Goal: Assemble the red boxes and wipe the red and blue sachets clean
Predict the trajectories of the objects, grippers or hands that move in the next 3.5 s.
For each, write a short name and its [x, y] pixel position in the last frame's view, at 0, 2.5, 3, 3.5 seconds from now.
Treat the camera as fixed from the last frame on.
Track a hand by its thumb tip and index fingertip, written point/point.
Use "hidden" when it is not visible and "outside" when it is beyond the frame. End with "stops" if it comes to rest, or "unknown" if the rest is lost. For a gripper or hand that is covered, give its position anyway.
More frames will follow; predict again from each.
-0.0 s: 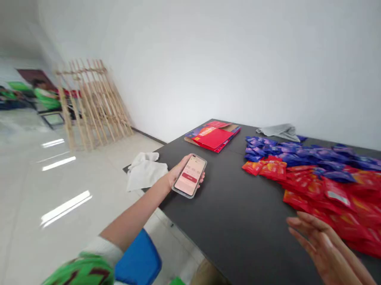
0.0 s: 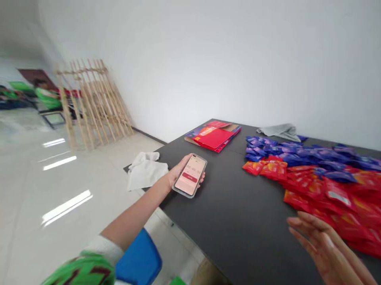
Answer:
red cardboard box: [213, 135] [213, 134] [213, 126] [222, 125]

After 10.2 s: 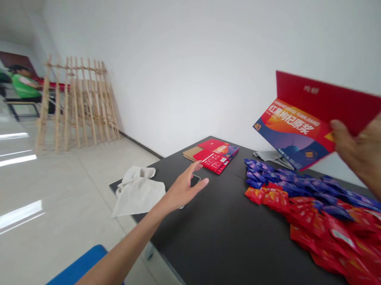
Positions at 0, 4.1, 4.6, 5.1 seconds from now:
red cardboard box: [304, 127] [221, 148] [219, 143] hidden
red cardboard box: [213, 154] hidden hidden [192, 183]
right hand: [322, 126]/[328, 123] [230, 152]/[228, 153] [232, 146]/[229, 143] [282, 163]/[262, 164]

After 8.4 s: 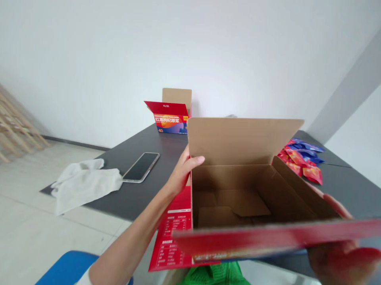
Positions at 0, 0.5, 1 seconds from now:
red cardboard box: [253, 198] [241, 195] [232, 191]
left hand: [205, 157]/[204, 137] [186, 169]/[186, 144] [180, 193]/[178, 161]

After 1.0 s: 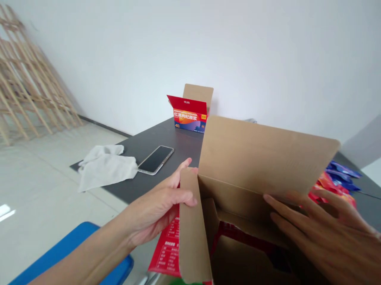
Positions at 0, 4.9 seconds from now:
red cardboard box: [253, 210] [258, 219]
left hand: [197, 202]/[197, 164] [174, 242]/[192, 238]

